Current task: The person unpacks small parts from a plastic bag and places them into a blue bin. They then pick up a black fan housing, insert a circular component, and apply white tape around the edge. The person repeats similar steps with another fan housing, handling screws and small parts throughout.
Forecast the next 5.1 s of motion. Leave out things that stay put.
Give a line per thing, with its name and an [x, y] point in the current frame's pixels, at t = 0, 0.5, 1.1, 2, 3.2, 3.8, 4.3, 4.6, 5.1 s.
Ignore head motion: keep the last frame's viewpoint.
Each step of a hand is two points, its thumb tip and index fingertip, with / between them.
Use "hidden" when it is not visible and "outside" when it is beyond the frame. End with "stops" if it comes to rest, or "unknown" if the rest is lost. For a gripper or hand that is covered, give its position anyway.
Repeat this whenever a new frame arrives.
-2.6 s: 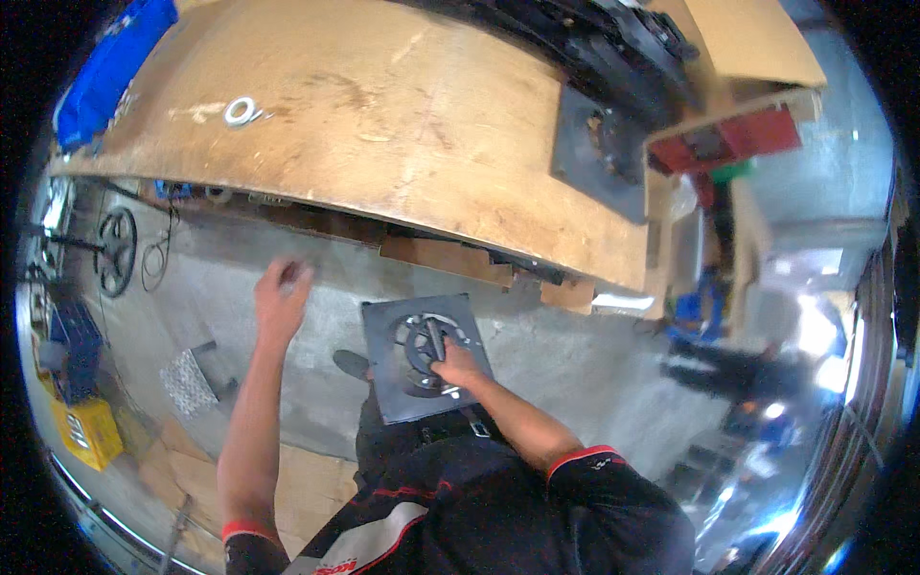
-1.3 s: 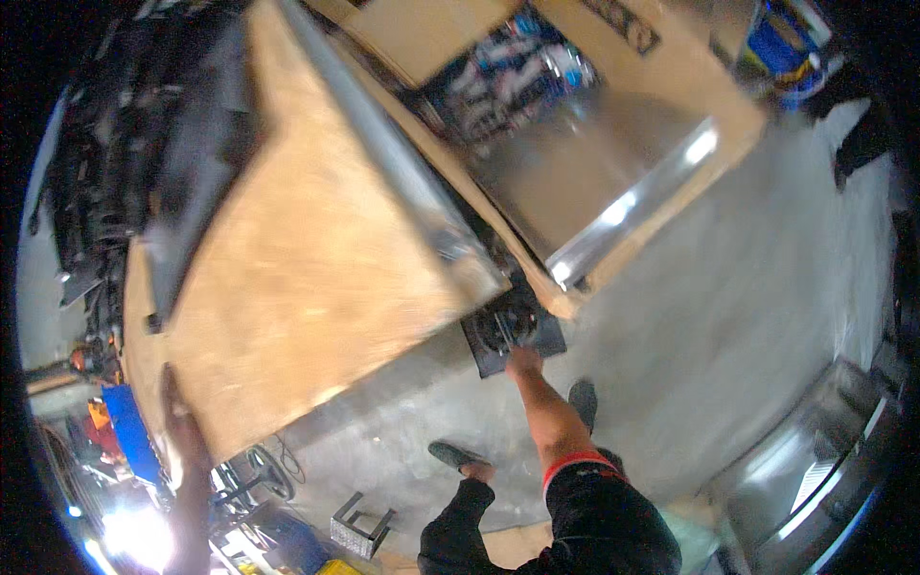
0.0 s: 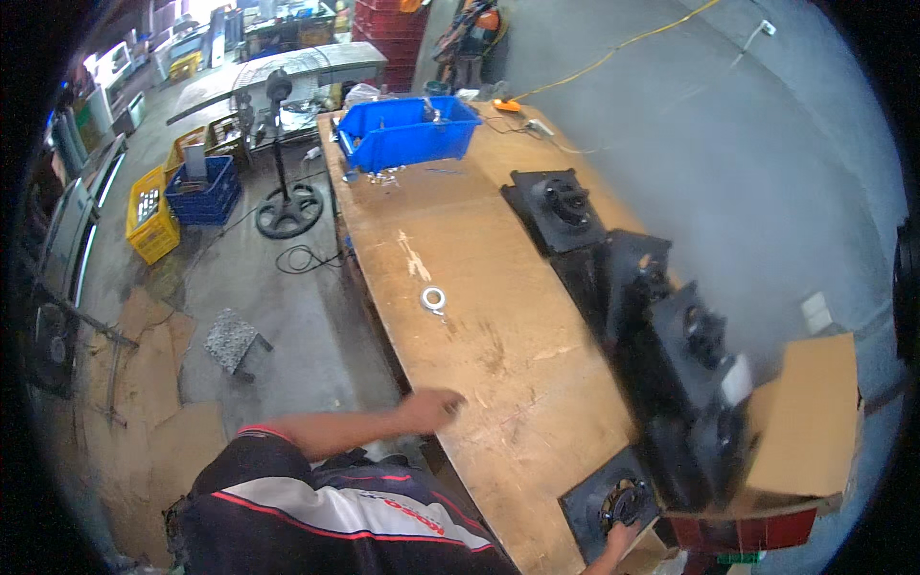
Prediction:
black square fan housing: [611, 503] [540, 415] [513, 302] stops
small brass fitting with white tape: hidden hidden hidden [418, 187] [429, 185] [425, 187] [416, 173] [442, 195] [428, 212]
left hand: [451, 417]/[459, 401] [415, 293]/[417, 279] [372, 199]/[366, 194] [410, 185]/[419, 184] [410, 180]/[417, 179] [418, 186]/[420, 183] [390, 124]/[393, 123] [398, 154]/[402, 155] [402, 155]/[402, 158]
right hand: [620, 521]/[636, 517] [541, 429]/[562, 425] [525, 318]/[536, 317] [415, 191]/[424, 187] [429, 193]/[434, 189] [425, 182]/[421, 188] [411, 172]/[418, 173] [437, 192]/[446, 196] [420, 210]/[430, 212]

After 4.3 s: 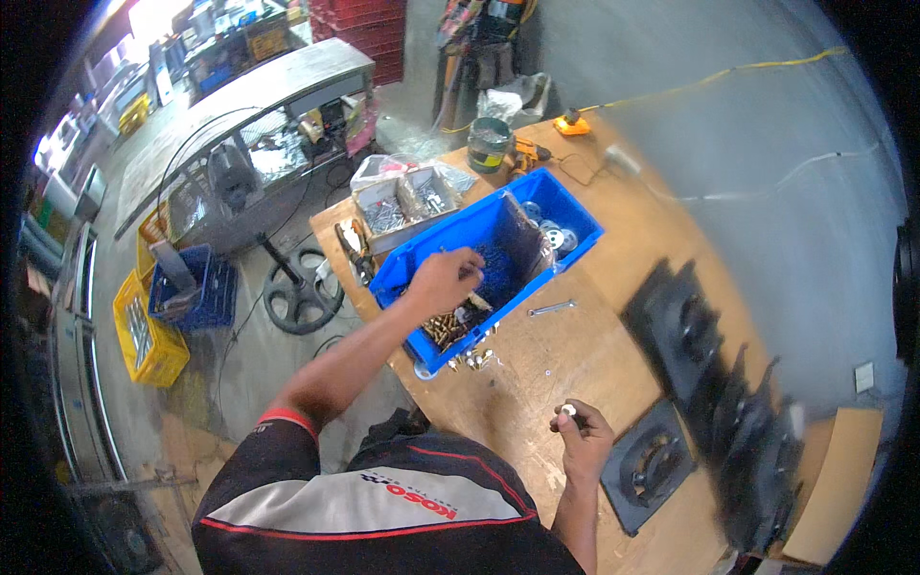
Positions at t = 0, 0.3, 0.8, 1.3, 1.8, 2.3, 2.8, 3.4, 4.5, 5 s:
small brass fitting with white tape: [566, 411] [605, 439] [584, 451] [547, 377] [576, 421] [579, 487] [588, 500] [594, 520] [596, 520] [630, 509]
left hand: [479, 277]/[479, 266] [472, 269]/[477, 267] [478, 267]/[476, 268] [535, 372]/[544, 359] [572, 298]/[580, 279] [553, 226]/[555, 223] [537, 227]/[537, 215] [505, 211]/[517, 203] [512, 207]/[530, 204] [631, 408]/[639, 403]
right hand: [560, 413]/[566, 404] [598, 437]/[607, 434] [574, 452]/[586, 449] [534, 378]/[550, 365] [567, 412]/[577, 406] [572, 479]/[580, 478] [586, 494]/[591, 492] [593, 516]/[597, 513] [595, 517]/[597, 512] [628, 506]/[633, 498]

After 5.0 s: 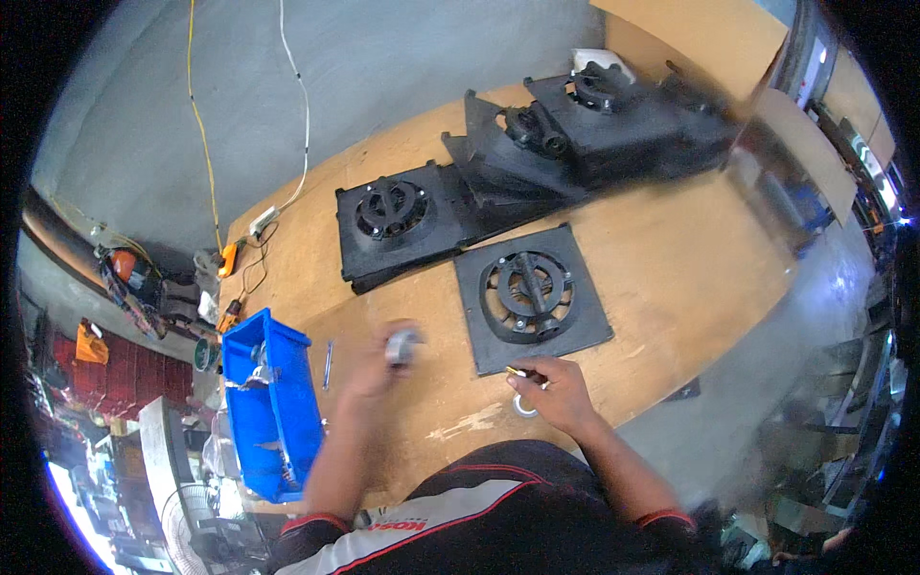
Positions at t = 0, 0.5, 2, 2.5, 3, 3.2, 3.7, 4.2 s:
small brass fitting with white tape: [523, 374] [547, 368] [536, 335] [533, 332] [538, 337] stops
round silver metal disc: [401, 346] [532, 361] [527, 326] stops
left hand: [405, 341]/[410, 325] [522, 353]/[537, 356] [540, 315]/[527, 315] [553, 316]/[533, 315] stops
right hand: [512, 380]/[512, 364] [540, 373]/[542, 363] [532, 336]/[538, 332] [541, 327]/[534, 329] [538, 338]/[546, 339] [534, 336]/[535, 342] [533, 339]/[543, 343] [533, 337]/[543, 334]

